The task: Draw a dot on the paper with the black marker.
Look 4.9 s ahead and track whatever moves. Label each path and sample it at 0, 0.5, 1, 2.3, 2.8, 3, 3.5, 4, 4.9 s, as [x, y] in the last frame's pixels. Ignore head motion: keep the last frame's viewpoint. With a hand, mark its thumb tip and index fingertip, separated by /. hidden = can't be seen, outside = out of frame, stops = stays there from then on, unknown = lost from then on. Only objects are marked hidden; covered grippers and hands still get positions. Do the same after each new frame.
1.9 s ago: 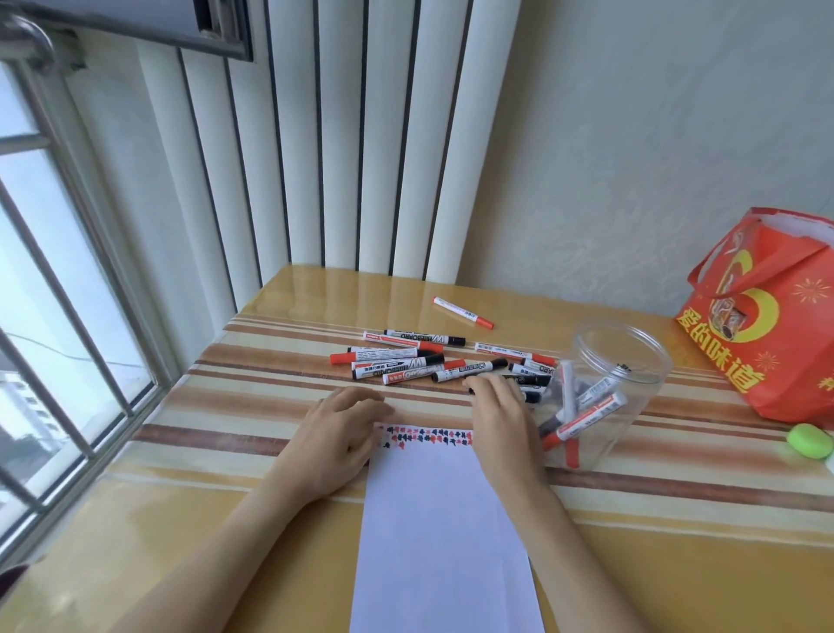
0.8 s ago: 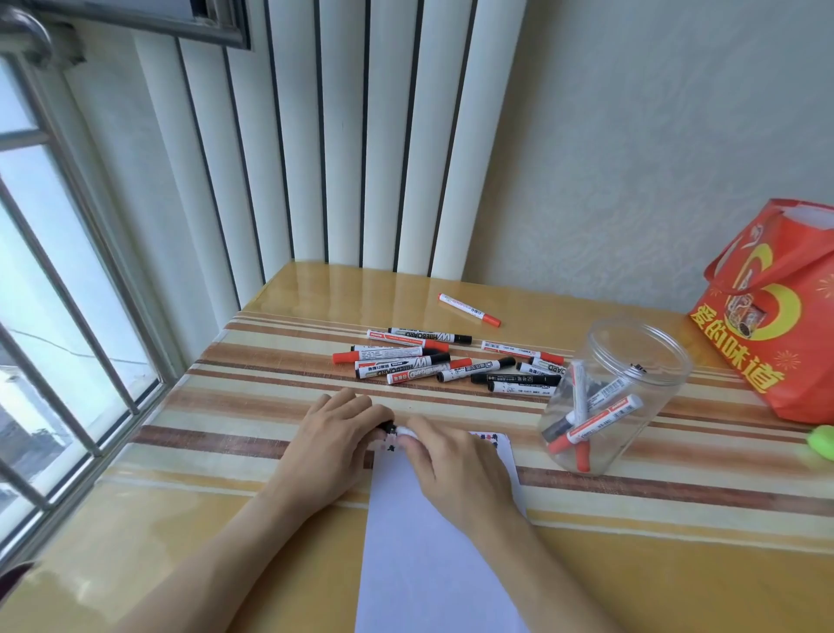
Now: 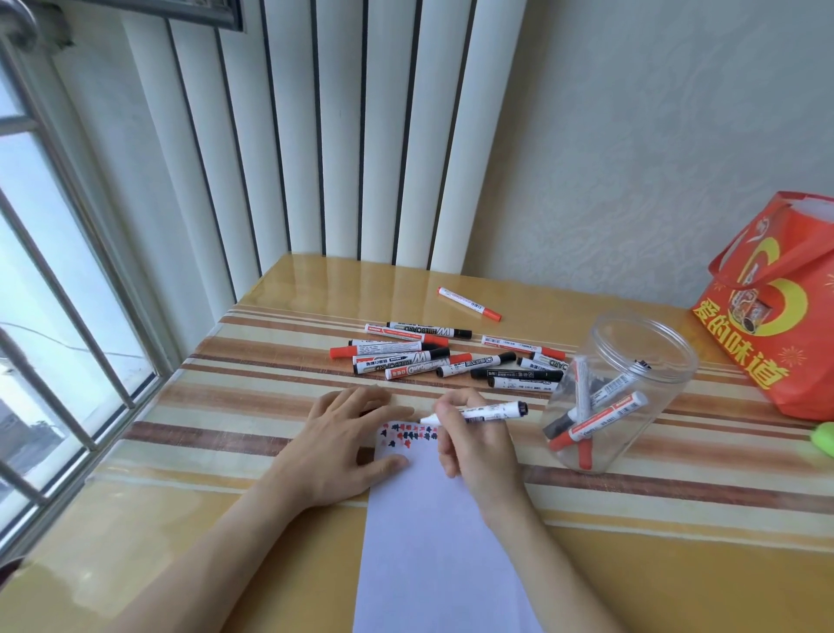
white marker with black cap: [478, 414] [470, 433] [467, 430] [476, 429] [450, 430] [439, 427] [428, 433] [423, 433] [593, 376]
left hand: [406, 453]/[413, 408] [403, 456]/[412, 416] [404, 455]/[410, 417] [368, 420]/[379, 407] [377, 415]/[395, 407] [379, 415]/[395, 407] [385, 435]/[396, 424] [384, 435]/[394, 425] [377, 413]/[389, 414]
right hand: [440, 406]/[441, 415] [435, 435]/[450, 444] [432, 433]/[445, 442] [436, 429]/[449, 439] [411, 428]/[417, 425] [425, 415]/[404, 417] [420, 443]/[423, 435] [410, 440]/[416, 433] [631, 313]/[623, 326]

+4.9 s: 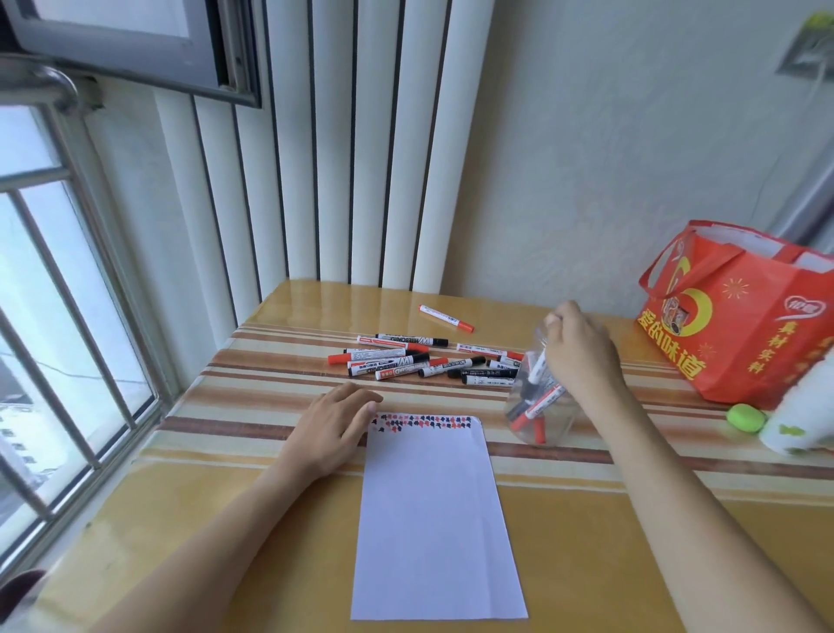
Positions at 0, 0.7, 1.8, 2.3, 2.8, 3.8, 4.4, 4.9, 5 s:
white marker with black cap: [542, 367] [543, 395] stops
white marker with black cap: [490, 381] hidden [424, 376] [396, 411] [391, 416] [445, 403] stops
left hand: [370, 398]/[379, 403] [371, 394]/[379, 401] [373, 398]/[375, 375] [379, 401]/[381, 409] [373, 406]/[379, 413] [389, 428]/[395, 406] [389, 429]/[397, 404] [389, 430]/[401, 410] [389, 430]/[400, 410]
right hand: [561, 313]/[558, 324] [471, 365]/[456, 360] [467, 362]/[464, 359] [391, 415]/[399, 412] [386, 418]/[397, 425] [416, 406]/[421, 409] [417, 416]/[424, 421] stops

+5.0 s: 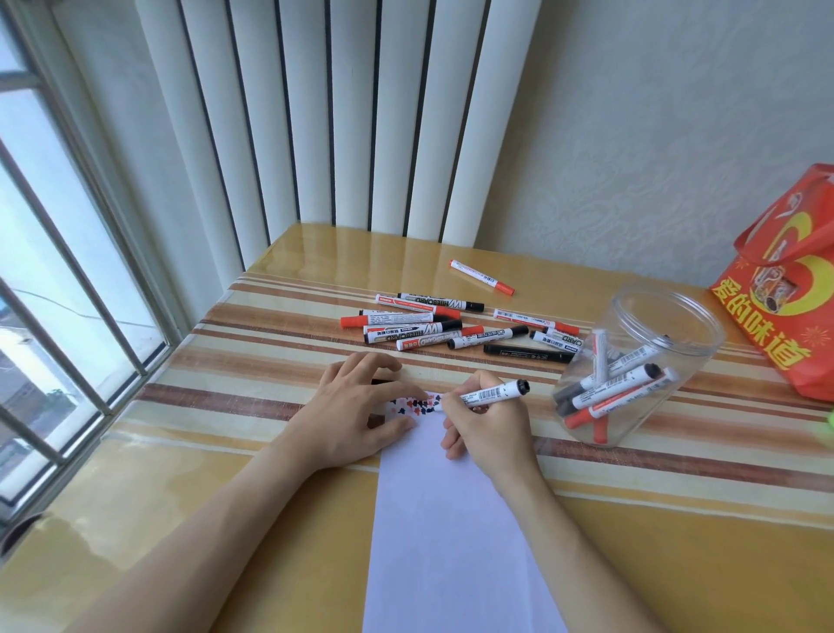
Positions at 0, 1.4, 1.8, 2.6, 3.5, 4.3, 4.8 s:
white marker with black cap: [487, 394] [468, 400] [444, 391] [432, 398] [613, 354] [614, 375] [614, 375]
all-black marker: [528, 352] [528, 352] [528, 352] [528, 352] [528, 352] [525, 353] [455, 350]
left hand: [411, 417]/[425, 392] [377, 383]/[392, 377] [384, 387]/[401, 379] [390, 394]/[397, 385] [399, 386]/[402, 380] [396, 384]/[402, 381] [394, 382]/[401, 343]
right hand: [450, 400]/[458, 405] [443, 390]/[446, 394] [448, 378]/[436, 376] [431, 400]/[432, 392] [652, 282]/[644, 321] [518, 355]/[505, 339] [483, 348]/[490, 339]

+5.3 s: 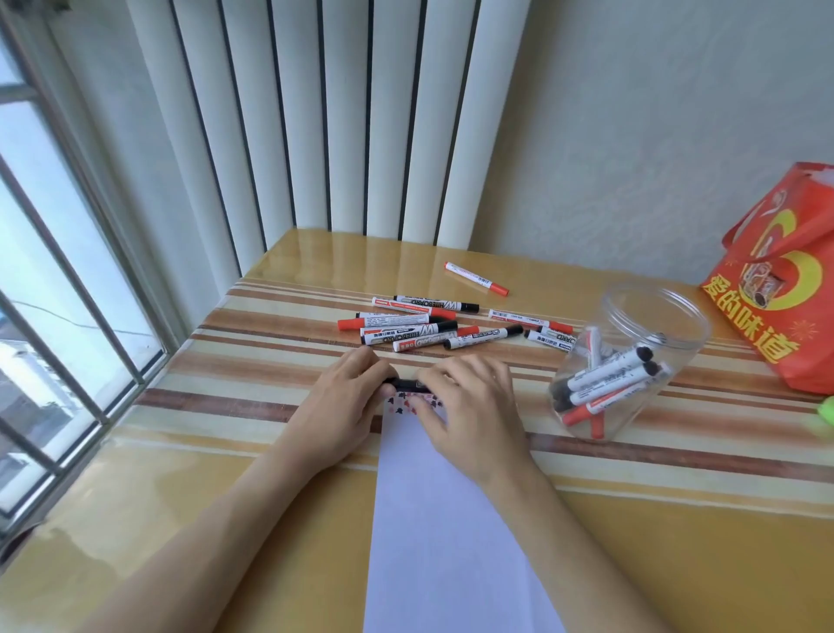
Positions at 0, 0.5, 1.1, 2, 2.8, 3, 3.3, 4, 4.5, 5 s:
all-black marker: [417, 386] [414, 400] [463, 358] [483, 395] [483, 393] [482, 393] [484, 393] [498, 390] [451, 396] [440, 382]
left hand: [393, 379]/[390, 382] [388, 390]/[389, 397] [381, 386]/[382, 380] [414, 422]/[419, 392] [409, 412]/[422, 394] [404, 409]/[422, 395] [402, 408]/[423, 394] [377, 383]/[390, 372] [385, 390]/[399, 380] [383, 387]/[397, 373]
right hand: [419, 393]/[423, 386] [403, 404]/[418, 404] [478, 371]/[468, 352] [451, 401]/[459, 406] [450, 400]/[458, 404] [449, 397]/[456, 401] [450, 398]/[457, 402] [456, 381]/[460, 392] [418, 397]/[428, 392] [444, 383]/[453, 382]

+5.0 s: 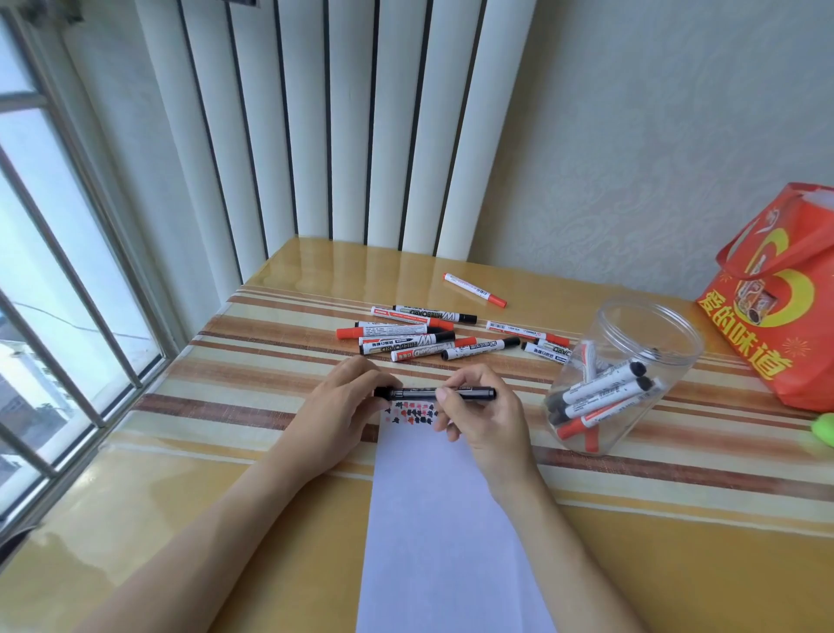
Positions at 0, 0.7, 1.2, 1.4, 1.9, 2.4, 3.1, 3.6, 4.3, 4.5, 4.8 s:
all-black marker: [437, 393] [427, 409] [447, 392] [570, 288] [674, 295] [598, 361] [586, 380] stops
white marker with black cap: [481, 348] [481, 348] [481, 348] [481, 348] [481, 348] [481, 348] [481, 348] [473, 364] [430, 397] [424, 406] [408, 409]
left hand: [380, 396]/[395, 383] [379, 397]/[388, 394] [409, 416]/[414, 378] [398, 398]/[408, 382] [392, 392]/[398, 406] [393, 391]/[396, 406] [393, 392]/[399, 401] [390, 391]/[399, 400] [386, 386]/[386, 380] [392, 394]/[387, 397] [386, 400]/[389, 409]
right hand: [441, 393]/[449, 393] [427, 409]/[434, 407] [462, 376]/[465, 369] [610, 275]/[611, 265] [750, 281]/[734, 277] [664, 311]/[647, 303] [528, 329]/[524, 333] [490, 363]/[485, 363] [438, 402]/[443, 401] [434, 414]/[427, 404] [402, 409]/[411, 414]

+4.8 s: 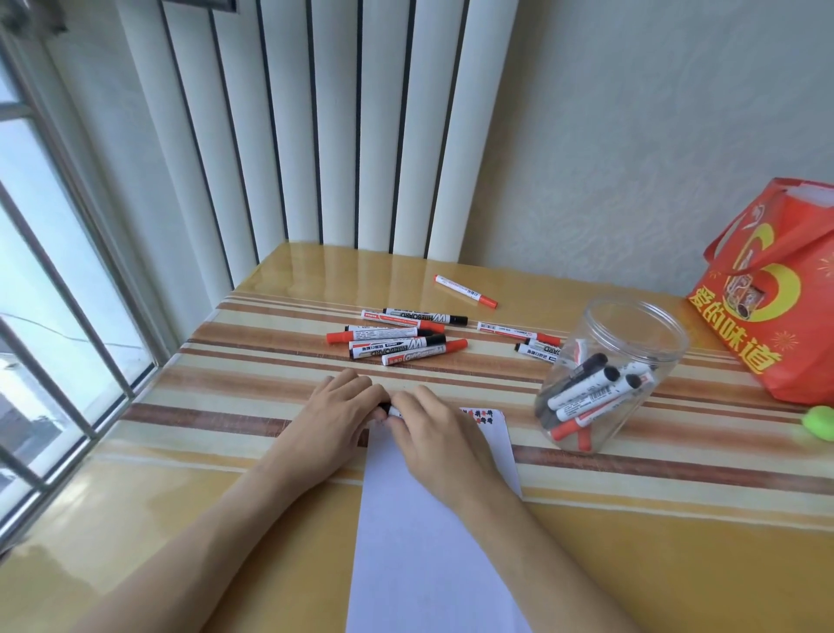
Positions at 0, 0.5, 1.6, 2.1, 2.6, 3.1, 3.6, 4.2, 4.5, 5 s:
white marker with black cap: [397, 412] [397, 417] [481, 391] [481, 402] [478, 401] [479, 401] [481, 401] [458, 401] [437, 410] [422, 397]
left hand: [375, 404]/[379, 413] [362, 406]/[372, 417] [390, 420]/[386, 394] [398, 434]/[402, 401] [398, 433]/[401, 403] [397, 433]/[401, 402] [397, 432]/[401, 401] [362, 392]/[375, 385] [376, 402]/[387, 393] [372, 394]/[378, 388]
right hand: [391, 413]/[401, 417] [387, 420]/[398, 422] [446, 393]/[449, 399] [445, 404]/[457, 413] [443, 409]/[454, 417] [445, 407]/[456, 416] [446, 410]/[457, 419] [431, 393]/[424, 391] [418, 404]/[409, 398] [433, 394]/[430, 389]

